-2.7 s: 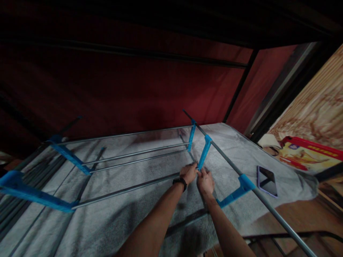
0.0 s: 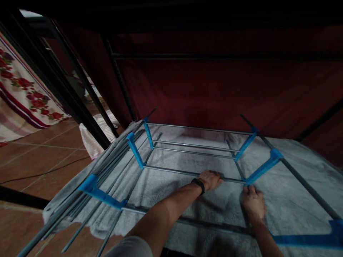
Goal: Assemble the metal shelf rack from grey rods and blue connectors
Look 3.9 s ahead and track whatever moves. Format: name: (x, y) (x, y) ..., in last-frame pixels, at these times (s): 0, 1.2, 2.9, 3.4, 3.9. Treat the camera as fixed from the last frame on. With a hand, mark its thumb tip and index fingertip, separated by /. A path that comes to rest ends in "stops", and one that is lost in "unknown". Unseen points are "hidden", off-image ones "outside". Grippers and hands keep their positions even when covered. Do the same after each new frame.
left hand: (225, 183)/(218, 181) (224, 179)/(220, 179) (182, 189)/(182, 173) (212, 229)/(213, 203) unknown

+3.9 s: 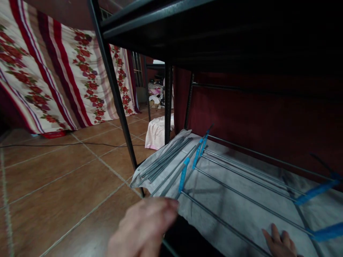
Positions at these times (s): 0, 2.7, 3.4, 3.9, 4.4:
grey metal rod: hidden hidden (244, 199) (248, 205) (249, 205)
right hand: (269, 225)/(276, 214) (266, 229)/(272, 223) unknown

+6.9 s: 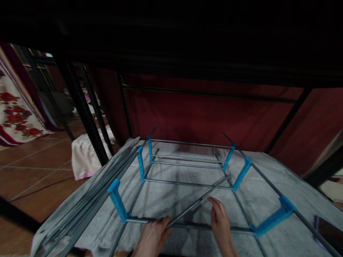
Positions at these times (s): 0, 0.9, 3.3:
grey metal rod: (196, 203) (191, 172) (193, 159)
left hand: (168, 230)/(172, 222) (154, 173)/(152, 166) (152, 152)/(151, 148)
right hand: (214, 211)/(207, 200) (186, 172)/(182, 168) (178, 154)/(174, 151)

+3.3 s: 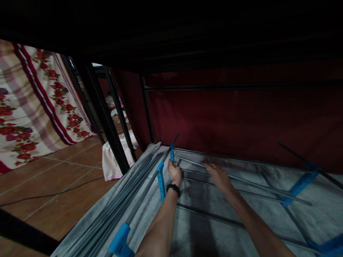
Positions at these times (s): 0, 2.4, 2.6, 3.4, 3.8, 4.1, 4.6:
rack frame of grey rods and blue connectors: (220, 211) (221, 206) (220, 206) (233, 210) (235, 210) stops
grey metal rod: (230, 177) (218, 170) (219, 171) (209, 168) stops
right hand: (210, 170)/(204, 165) (283, 230)/(273, 214) (296, 217)/(295, 203) (289, 191)/(294, 182) (294, 189)/(292, 179) stops

